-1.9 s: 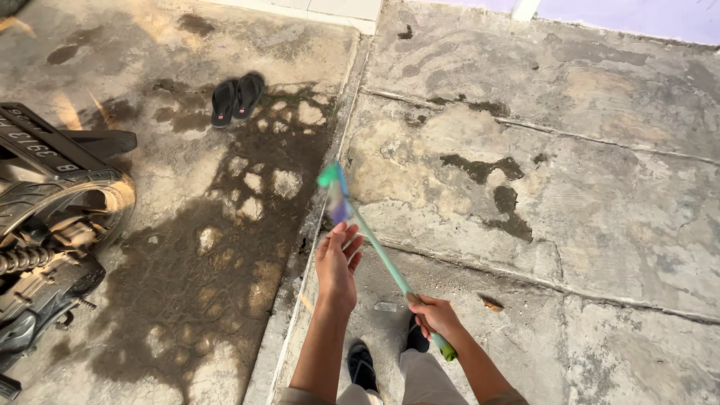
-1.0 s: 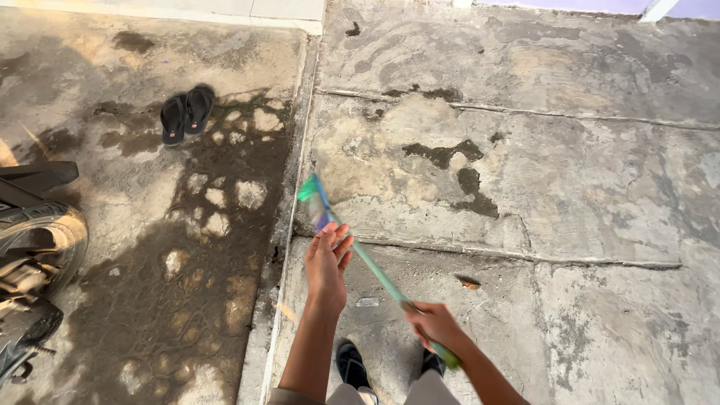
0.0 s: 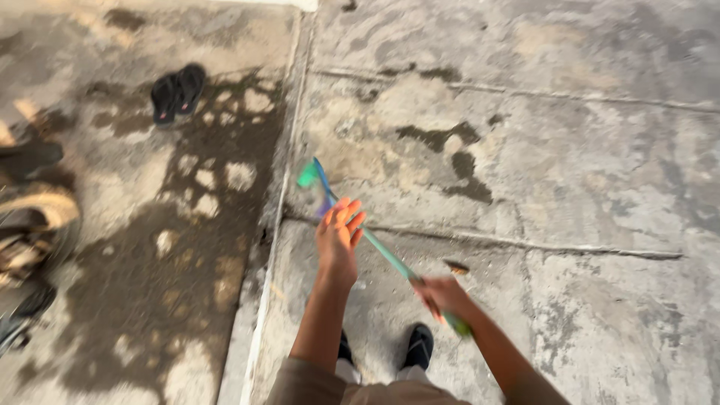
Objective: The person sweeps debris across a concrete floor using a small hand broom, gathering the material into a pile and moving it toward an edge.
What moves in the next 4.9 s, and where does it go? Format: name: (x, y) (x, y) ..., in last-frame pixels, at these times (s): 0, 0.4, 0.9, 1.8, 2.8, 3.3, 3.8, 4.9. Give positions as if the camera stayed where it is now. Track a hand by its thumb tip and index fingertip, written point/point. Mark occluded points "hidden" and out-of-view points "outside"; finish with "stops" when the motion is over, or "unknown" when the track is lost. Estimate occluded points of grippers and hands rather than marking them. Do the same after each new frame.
small broom with green handle and green-purple bristles: (377, 244) (389, 252) (464, 258) (517, 276) (538, 280) (468, 260) (567, 300) (558, 304)
left hand: (341, 207)/(346, 200) (346, 203)/(353, 199) (361, 197)/(364, 190) (404, 220)/(405, 215) (439, 235)/(436, 227) (458, 232)/(455, 226) (454, 230)/(452, 224) (426, 248)/(426, 240)
right hand: (416, 289)/(417, 299) (421, 295)/(418, 291) (494, 316)/(498, 302) (542, 339)/(550, 328) (554, 331)/(551, 331) (513, 323)/(508, 306) (599, 373)/(599, 357) (562, 355)/(563, 359)

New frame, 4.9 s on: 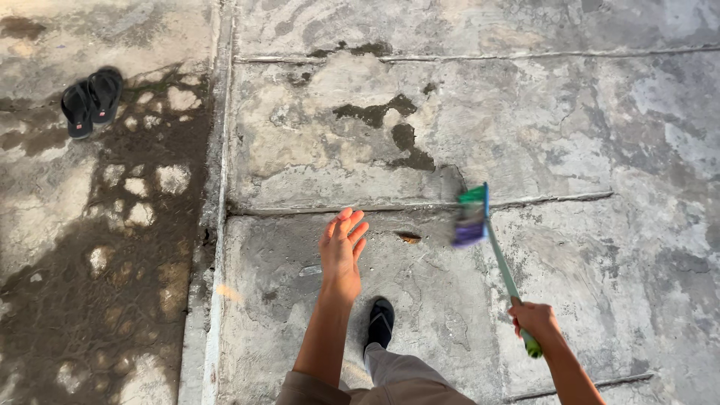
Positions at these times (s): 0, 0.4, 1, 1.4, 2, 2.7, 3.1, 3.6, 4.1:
small broom with green handle and green-purple bristles: (501, 261) (425, 272) (329, 316) (434, 341) (275, 337) (400, 331) (275, 327) (401, 315) (275, 318)
left hand: (347, 218)/(350, 211) (312, 253)/(319, 246) (247, 314)/(256, 301) (246, 328)/(257, 313) (214, 326)/(224, 310) (223, 313)/(232, 296) (208, 321)/(216, 305) (218, 312)/(226, 297) (216, 312)/(225, 299)
right hand: (507, 309)/(509, 313) (457, 333)/(457, 344) (368, 356)/(367, 364) (445, 392)/outside (288, 353)/(293, 362) (430, 384)/(439, 398) (317, 358)/(320, 366) (415, 368)/(419, 376) (310, 343)/(313, 354)

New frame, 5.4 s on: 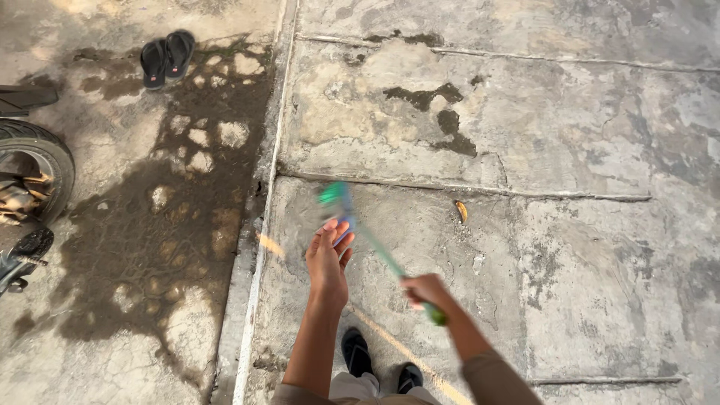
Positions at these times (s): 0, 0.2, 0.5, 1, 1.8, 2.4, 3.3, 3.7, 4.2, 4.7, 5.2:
small broom with green handle and green-purple bristles: (377, 246) (456, 264) (507, 292) (360, 274) (524, 307) (429, 322) (426, 336) (436, 347) (492, 361) (367, 386) (510, 388)
dry yellow-brown leaf: (461, 210) (461, 210) (498, 220) (507, 225) stops
left hand: (331, 227)/(336, 223) (342, 228)/(348, 225) (363, 226)/(364, 224) (396, 235)/(397, 232) (428, 291)/(428, 280) (414, 319)/(414, 305) (386, 319)/(388, 307) (352, 334)/(355, 319) (333, 349)/(337, 332) (310, 367)/(315, 348) (315, 377)/(321, 358)
right hand: (401, 281)/(401, 291) (477, 305)/(475, 318) (512, 339)/(514, 351) (409, 322)/(410, 334) (537, 365)/(536, 365) (465, 359)/(465, 366) (468, 373)/(465, 380) (477, 395)/outside outside outside outside

